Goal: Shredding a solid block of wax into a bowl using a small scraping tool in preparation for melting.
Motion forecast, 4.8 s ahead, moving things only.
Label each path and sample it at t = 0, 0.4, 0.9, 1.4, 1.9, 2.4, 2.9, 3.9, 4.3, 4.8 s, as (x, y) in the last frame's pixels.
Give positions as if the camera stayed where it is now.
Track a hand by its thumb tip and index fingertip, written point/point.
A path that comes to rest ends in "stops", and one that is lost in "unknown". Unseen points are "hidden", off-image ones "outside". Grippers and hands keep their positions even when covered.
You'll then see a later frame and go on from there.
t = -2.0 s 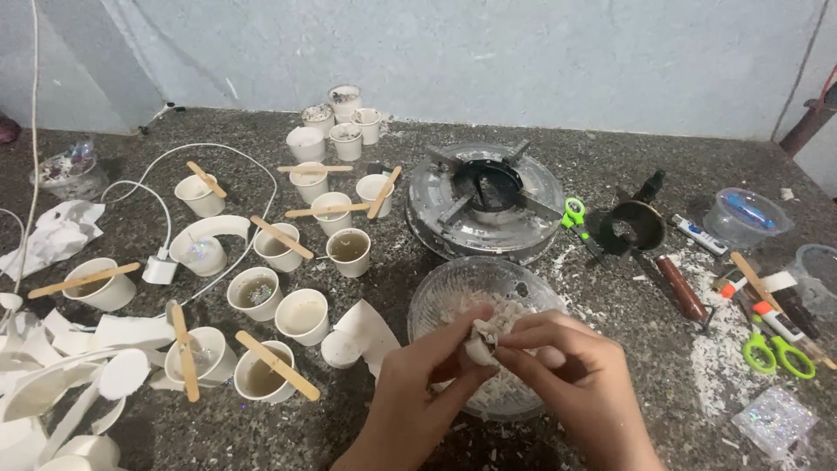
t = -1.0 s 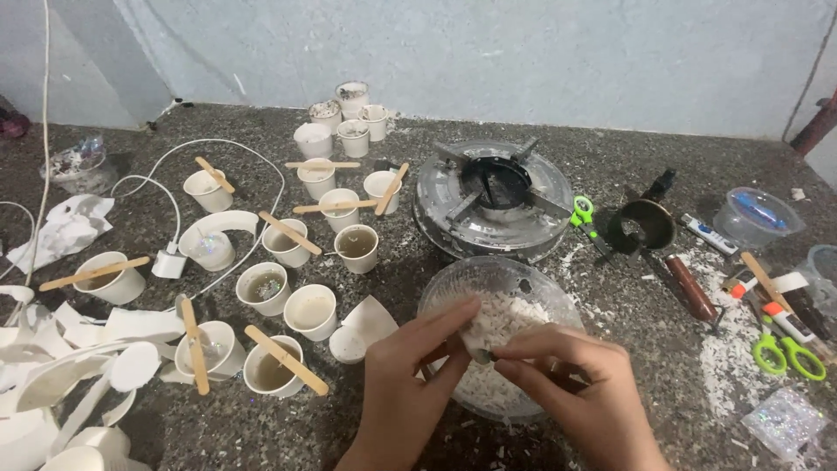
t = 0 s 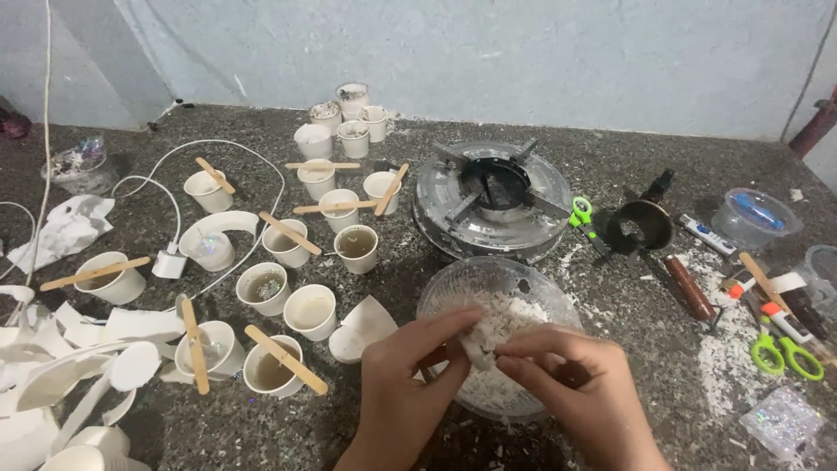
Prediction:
white wax chunk: (476, 348) (477, 353) (475, 351) (477, 351) (480, 355) (481, 360) (483, 361) (488, 343) (501, 321) (493, 315)
small dark metal scraping tool: (496, 353) (496, 356) (496, 362) (498, 358) (501, 347) (497, 350) (500, 352) (512, 336) (527, 319) (512, 322)
left hand: (465, 348)/(481, 314) (471, 352)/(483, 318) (466, 349)/(482, 314) (474, 350)/(484, 320) (473, 355)/(485, 317) (473, 362)/(485, 326) (475, 366)/(486, 331) (499, 362)/(488, 307) (508, 331)/(511, 296) (507, 335)/(512, 298)
right hand: (499, 366)/(499, 357) (496, 367)/(494, 352) (497, 370)/(491, 362) (496, 368)/(493, 358) (502, 361)/(495, 352) (500, 358)/(500, 353) (503, 355)/(504, 354) (514, 346)/(514, 338) (531, 330)/(523, 322) (515, 336)/(504, 321)

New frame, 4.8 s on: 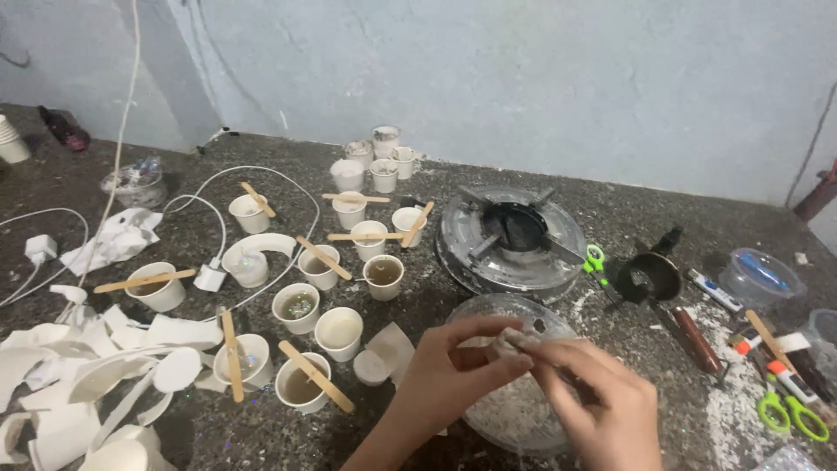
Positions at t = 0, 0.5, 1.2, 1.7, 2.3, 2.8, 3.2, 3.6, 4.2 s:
white wax chunk: (513, 341) (494, 331) (514, 345) (520, 352) (515, 347) (515, 350) (514, 349) (523, 355) (522, 354)
small dark metal scraping tool: (530, 351) (520, 354) (543, 345) (544, 346) (535, 352) (534, 351) (533, 352) (547, 347) (545, 348)
left hand: (527, 360)/(531, 328) (502, 343)/(501, 316) (505, 354)/(522, 320) (512, 362)/(530, 331) (511, 360)/(522, 325) (512, 363)/(530, 332) (509, 360)/(526, 331) (511, 367)/(529, 337) (512, 367)/(529, 331)
right hand: (532, 363)/(521, 349) (525, 371)/(519, 356) (552, 362)/(550, 348) (558, 362)/(554, 359) (548, 365)/(535, 360) (550, 367)/(539, 363) (550, 367)/(538, 366) (565, 366)/(555, 355) (560, 365)/(555, 358)

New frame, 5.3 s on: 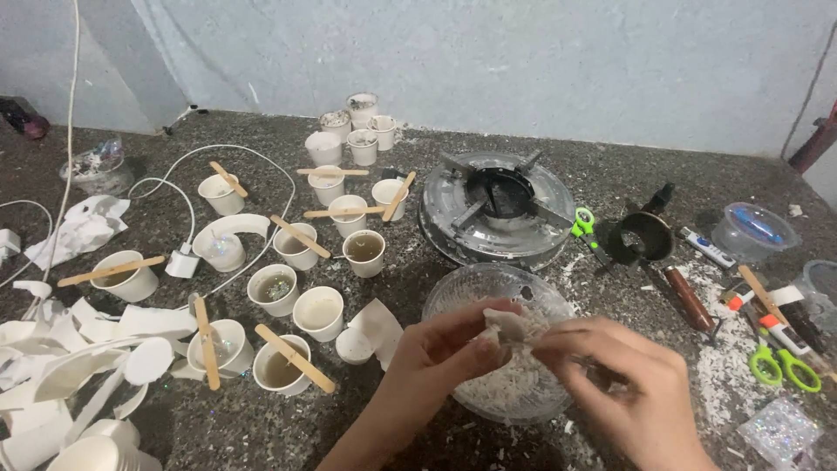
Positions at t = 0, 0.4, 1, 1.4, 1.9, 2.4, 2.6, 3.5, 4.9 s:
small dark metal scraping tool: (532, 345) (531, 332) (518, 339) (526, 330) (515, 340) (525, 341) (520, 333) (521, 331) (516, 343)
left hand: (496, 341)/(518, 323) (496, 344)/(515, 317) (501, 358)/(509, 316) (502, 355)/(510, 316) (497, 350)/(508, 314) (503, 356)/(512, 323) (502, 354)/(507, 320) (499, 351)/(501, 320) (500, 356)/(501, 325)

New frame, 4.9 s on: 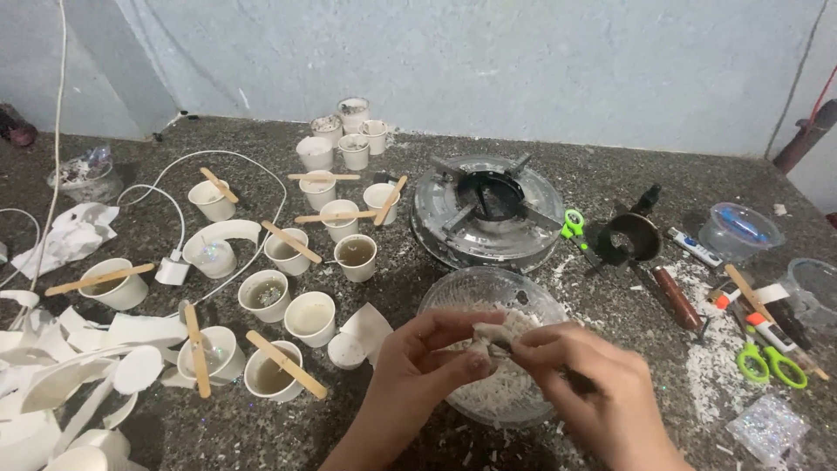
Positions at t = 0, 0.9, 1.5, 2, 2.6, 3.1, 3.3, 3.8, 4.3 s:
white wax chunk: (490, 340) (457, 311) (472, 322) (472, 324) (475, 329) stops
small dark metal scraping tool: (506, 345) (527, 322) (498, 356) (490, 358) (497, 352) (495, 353) (494, 361) (497, 355) (499, 346)
left hand: (489, 358)/(490, 327) (445, 320)/(458, 293) (457, 330)/(479, 298) (459, 331)/(480, 299) (466, 338)/(486, 302) (465, 342)/(488, 311) (464, 342)/(485, 305) (467, 342)/(490, 309) (467, 341)/(492, 308)
right hand: (526, 367)/(518, 362) (536, 345)/(527, 333) (499, 365)/(500, 357) (495, 372)/(493, 362) (502, 368)/(501, 357) (503, 363)/(504, 360) (499, 370)/(498, 364) (504, 368)/(502, 361) (504, 361)/(502, 357)

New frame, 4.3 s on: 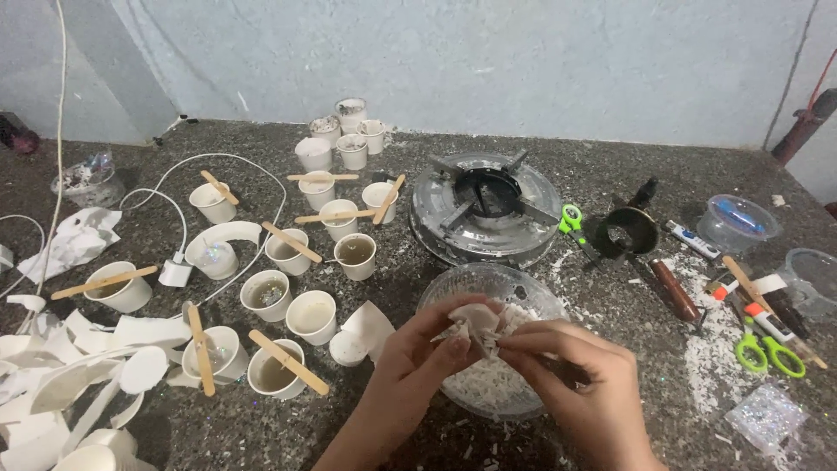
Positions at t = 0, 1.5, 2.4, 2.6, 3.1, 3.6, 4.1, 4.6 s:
small dark metal scraping tool: (498, 339) (507, 347) (515, 324) (516, 324) (507, 335) (505, 330) (498, 338) (495, 340)
left hand: (466, 333)/(490, 302) (462, 328)/(488, 302) (470, 327)/(468, 287) (440, 309)/(465, 281) (477, 345)/(482, 315) (488, 352)/(492, 302) (489, 356)/(487, 303) (487, 355)/(483, 303)
right hand: (503, 354)/(501, 350) (505, 360)/(504, 352) (530, 330)/(516, 314) (530, 329)/(516, 316) (516, 341)/(514, 363) (518, 336)/(508, 332) (503, 351)/(502, 353) (499, 353)/(498, 355)

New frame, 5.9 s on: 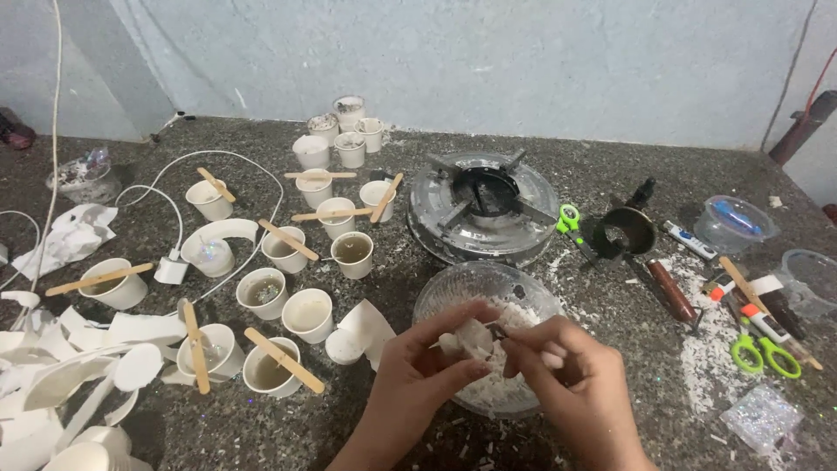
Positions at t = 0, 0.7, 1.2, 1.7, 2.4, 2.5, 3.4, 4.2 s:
small dark metal scraping tool: (500, 334) (496, 345) (492, 345) (486, 349) (498, 333) (503, 331) (493, 342) (491, 341)
right hand: (511, 348)/(507, 343) (500, 353)/(502, 371) (496, 360)/(494, 360) (492, 361)/(488, 357) (513, 346)/(502, 336) (516, 343)/(510, 335) (502, 355)/(498, 360) (498, 356)/(498, 356)

